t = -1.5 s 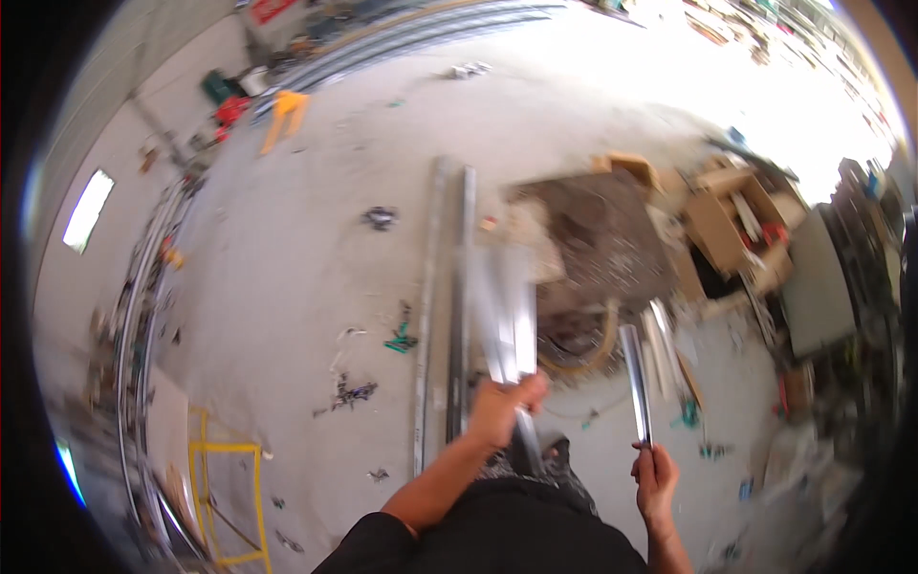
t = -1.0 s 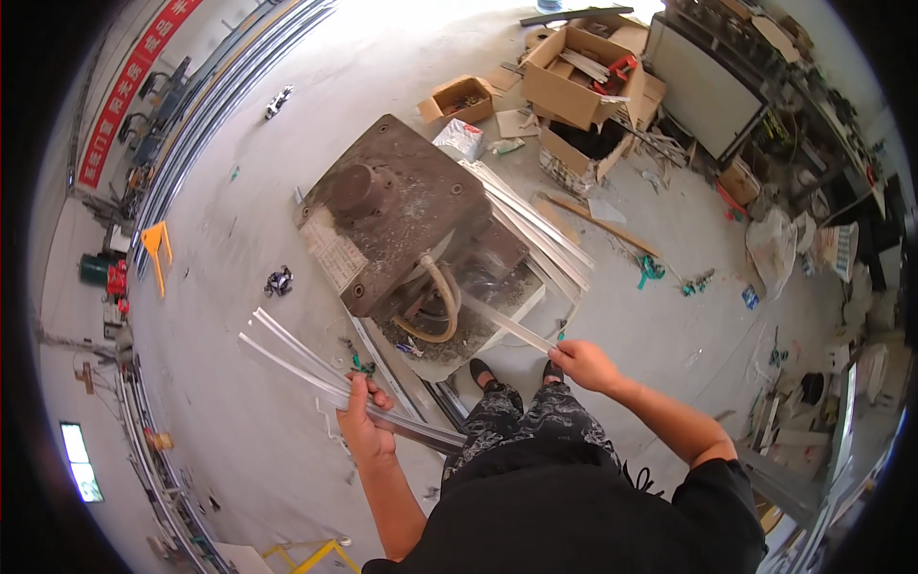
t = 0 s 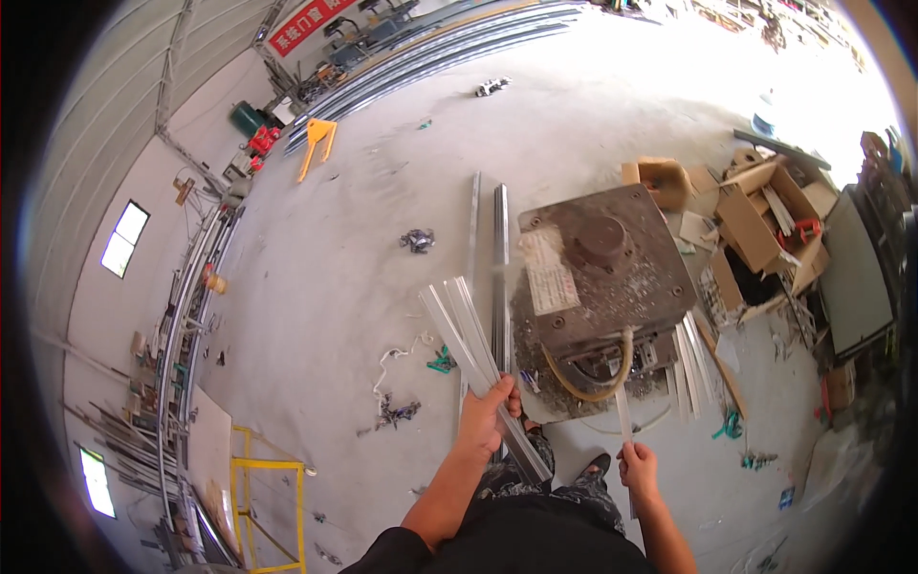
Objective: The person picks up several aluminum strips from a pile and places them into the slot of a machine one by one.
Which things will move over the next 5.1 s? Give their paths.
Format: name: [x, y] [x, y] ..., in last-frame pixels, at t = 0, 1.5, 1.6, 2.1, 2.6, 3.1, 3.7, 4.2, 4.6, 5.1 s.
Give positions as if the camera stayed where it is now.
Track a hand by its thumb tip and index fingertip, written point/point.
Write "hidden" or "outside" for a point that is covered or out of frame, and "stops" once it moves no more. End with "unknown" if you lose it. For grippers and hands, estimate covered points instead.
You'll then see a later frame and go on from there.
bundle of aluminum strips: [485, 376] [484, 423] [480, 422] [478, 409] [490, 397] [467, 403] [489, 401] [492, 394] [470, 335] [493, 314]
aluminum strip: [627, 435] [617, 416] [617, 416] [624, 403] [639, 489] [626, 423] [624, 422] [613, 410] [625, 428] [617, 408]
left hand: [509, 380]/[506, 378] [500, 419]/[501, 419] [496, 418]/[497, 419] [492, 406]/[491, 406] [511, 395]/[509, 394] [484, 396]/[484, 397] [504, 394]/[504, 396] [494, 377]/[504, 374] [472, 321]/[482, 317] [491, 303]/[498, 301]
right hand: [625, 444]/[620, 460] [618, 440]/[608, 445] [617, 441]/[607, 447] [625, 417]/[620, 428] [645, 515]/[637, 492] [635, 461]/[629, 466] [632, 452]/[625, 457] [618, 445]/[612, 452] stops

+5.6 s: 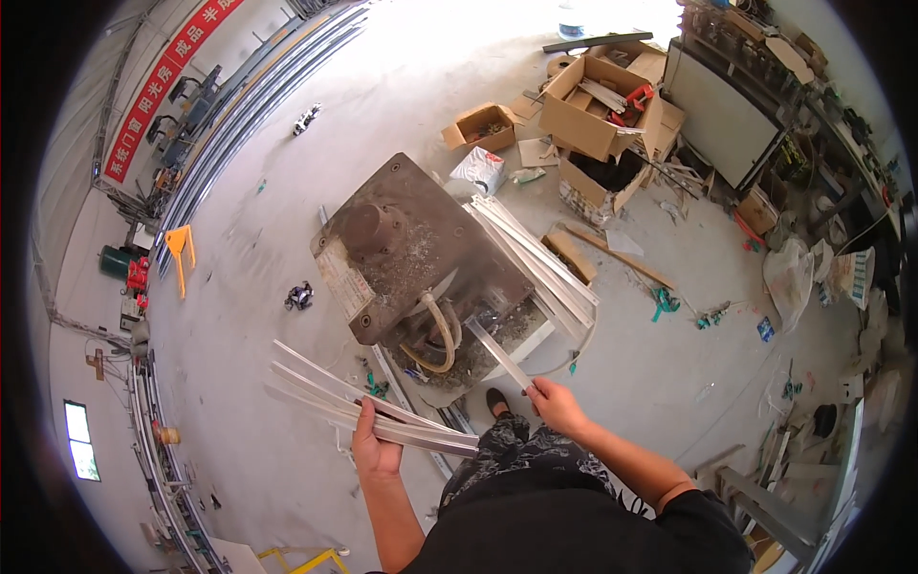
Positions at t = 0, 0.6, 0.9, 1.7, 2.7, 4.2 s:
bundle of aluminum strips: [364, 412] [342, 394] [351, 377] [376, 387] [372, 411] [360, 393]
aluminum strip: [506, 362] [588, 383] [553, 259] hidden hidden hidden
aluminum strip: hidden hidden hidden [551, 330] [510, 361] [507, 357]
left hand: [363, 403]/[371, 397] [342, 390]/[346, 385] [356, 370]/[355, 365] [397, 378]/[398, 374] [374, 396]/[375, 395] [351, 374]/[357, 370]
right hand: [529, 390]/[535, 399] [608, 414]/[608, 421] [584, 292]/[587, 287] [581, 389]/[585, 367] [529, 389]/[543, 394] [522, 379]/[532, 389]

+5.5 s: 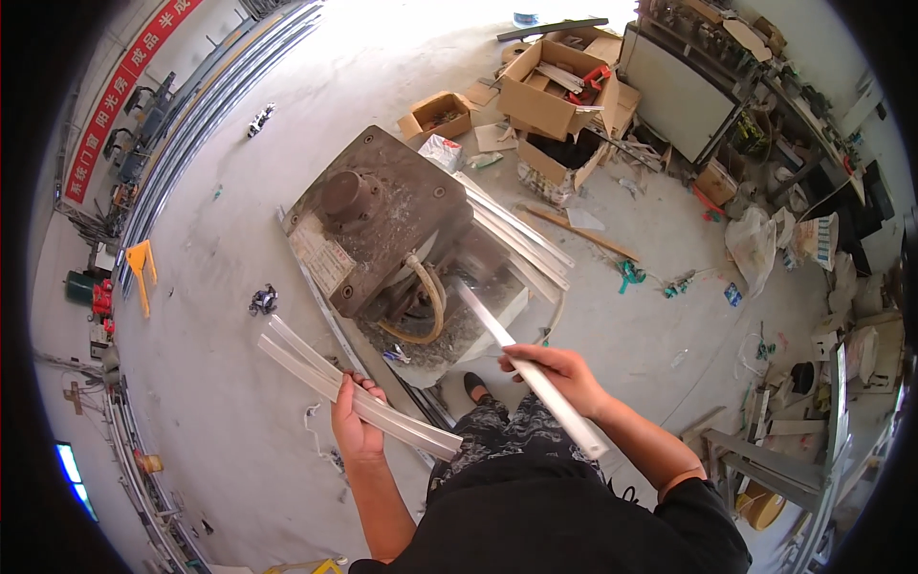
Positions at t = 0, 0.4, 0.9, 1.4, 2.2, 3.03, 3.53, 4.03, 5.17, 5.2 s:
bundle of aluminum strips: [354, 397] [355, 399] [356, 402] [358, 397] [317, 354] [375, 405] [347, 382] [333, 410] [369, 372] [374, 369]
aluminum strip: [528, 370] [511, 339] [515, 339] [482, 330] [499, 334] [486, 333] [557, 258] [482, 216] hidden hidden
right hand: [528, 370]/[510, 351] [526, 361]/[522, 362] [522, 343]/[515, 354] [497, 347]/[496, 358] [510, 343]/[506, 356] [502, 349]/[504, 359] [582, 299]/[588, 299] [507, 244]/[505, 237] [515, 295]/[510, 285] [504, 326]/[496, 315]

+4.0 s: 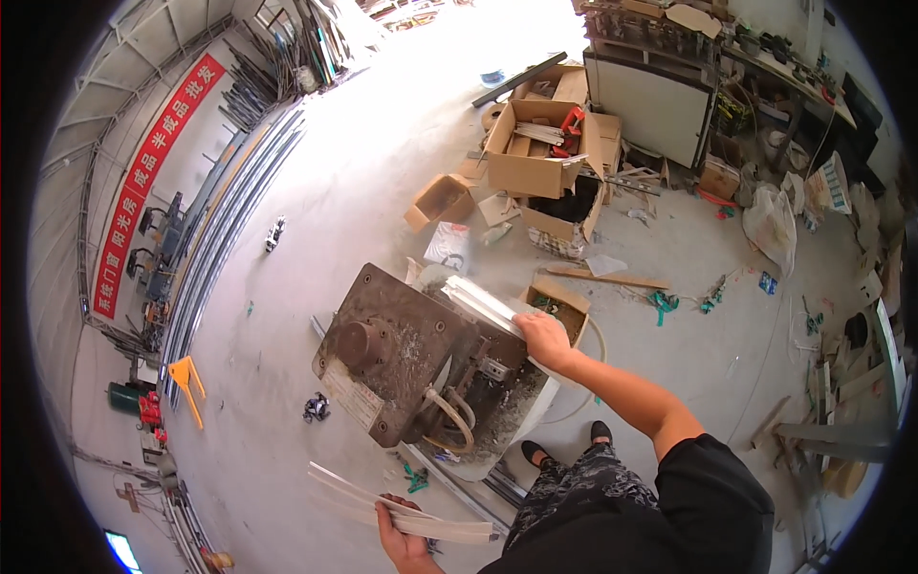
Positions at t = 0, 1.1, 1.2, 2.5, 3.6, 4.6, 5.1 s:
bundle of aluminum strips: [394, 512] [417, 482] [420, 479] [429, 481] [403, 520] [418, 497] [365, 486]
aluminum strip: hidden hidden hidden hidden [555, 411] [524, 417] [531, 415]
left hand: [377, 503]/[386, 498] [417, 482]/[427, 471] [424, 477]/[433, 465] [442, 479]/[441, 456] [375, 504]/[383, 498] [393, 477]/[402, 472] [337, 468]/[346, 464]
right hand: [525, 330]/[522, 323] [535, 390]/[527, 382] [529, 423]/[519, 416] [497, 484]/[496, 474] [576, 415]/[588, 414] [549, 434]/[558, 438] [558, 432]/[565, 442]

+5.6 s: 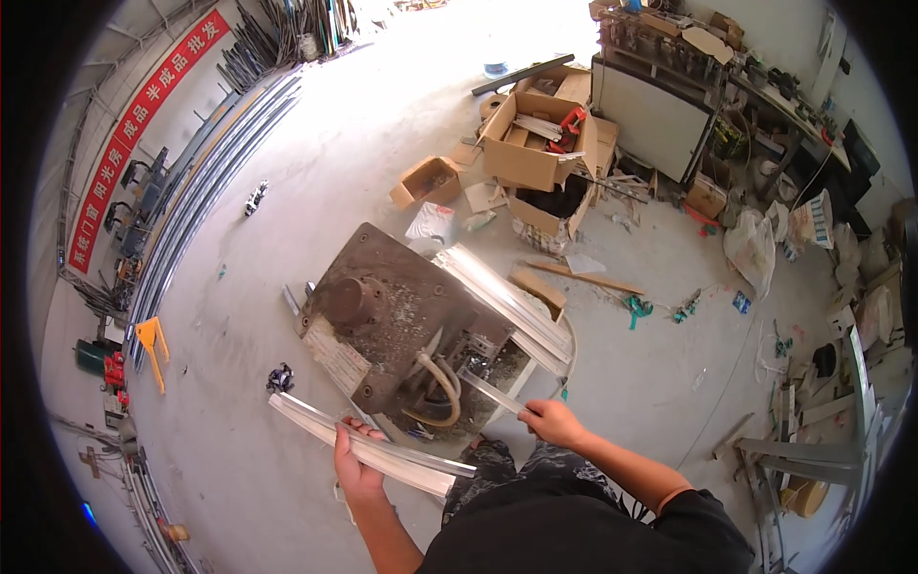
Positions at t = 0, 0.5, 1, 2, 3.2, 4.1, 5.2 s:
bundle of aluminum strips: [366, 449] [408, 496] [395, 488] [405, 491] [422, 492] [344, 441] [401, 481]
aluminum strip: [503, 399] [528, 416] [568, 429] [532, 404] [499, 400] [504, 396] [501, 392]
left hand: [338, 423]/[348, 421] [378, 479]/[388, 475] [367, 467]/[377, 465] [369, 470]/[379, 467] [383, 470]/[392, 466] [319, 420]/[331, 418] [380, 464]/[386, 455]
right hand: [521, 413]/[527, 421] [521, 415]/[525, 412] [566, 431]/[566, 436] [535, 406]/[531, 418] [518, 412]/[517, 422] [522, 409]/[521, 420] [522, 407]/[526, 416]

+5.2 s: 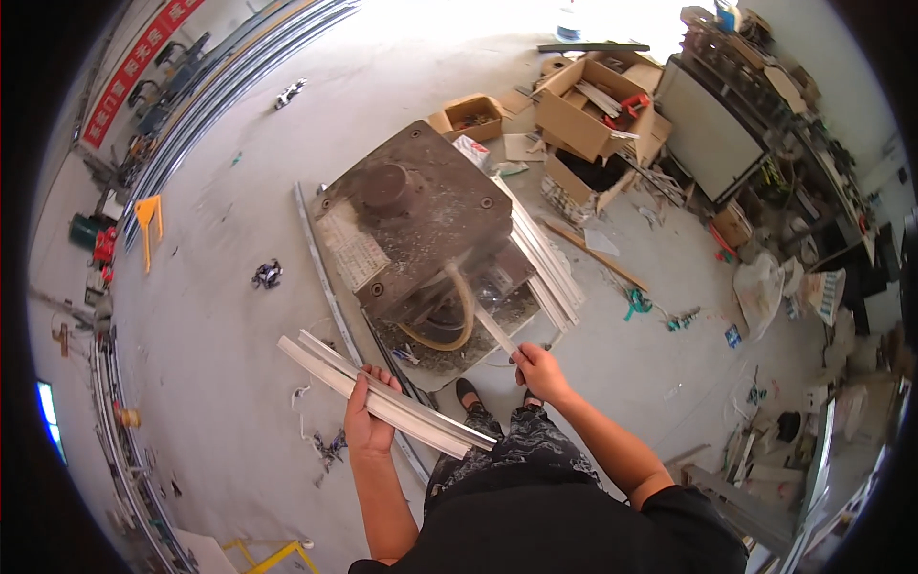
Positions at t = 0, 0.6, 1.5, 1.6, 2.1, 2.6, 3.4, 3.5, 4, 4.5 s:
bundle of aluminum strips: [379, 400] [356, 390] [373, 372] [373, 371] [357, 362] [376, 378] [374, 377] [364, 389] [346, 392] [367, 403]
aluminum strip: [501, 336] [535, 231] hidden hidden hidden hidden hidden hidden hidden hidden
aluminum strip: hidden hidden hidden hidden hidden hidden [428, 349] [487, 338] [527, 349] [514, 346]
left hand: [362, 377]/[370, 369] [343, 371]/[351, 361] [375, 361]/[386, 351] [376, 361]/[387, 351] [364, 362]/[377, 344] [383, 371]/[391, 350] [388, 375]/[391, 359] [359, 373]/[368, 354] [332, 370]/[341, 351] [350, 384]/[358, 366]
right hand: [517, 357]/[518, 368] [553, 249]/[556, 248] outside outside [404, 463]/[398, 438] [433, 396]/[440, 394] [496, 396]/[499, 390] [543, 397]/[543, 393] [557, 374]/[565, 377] [547, 376]/[553, 381]

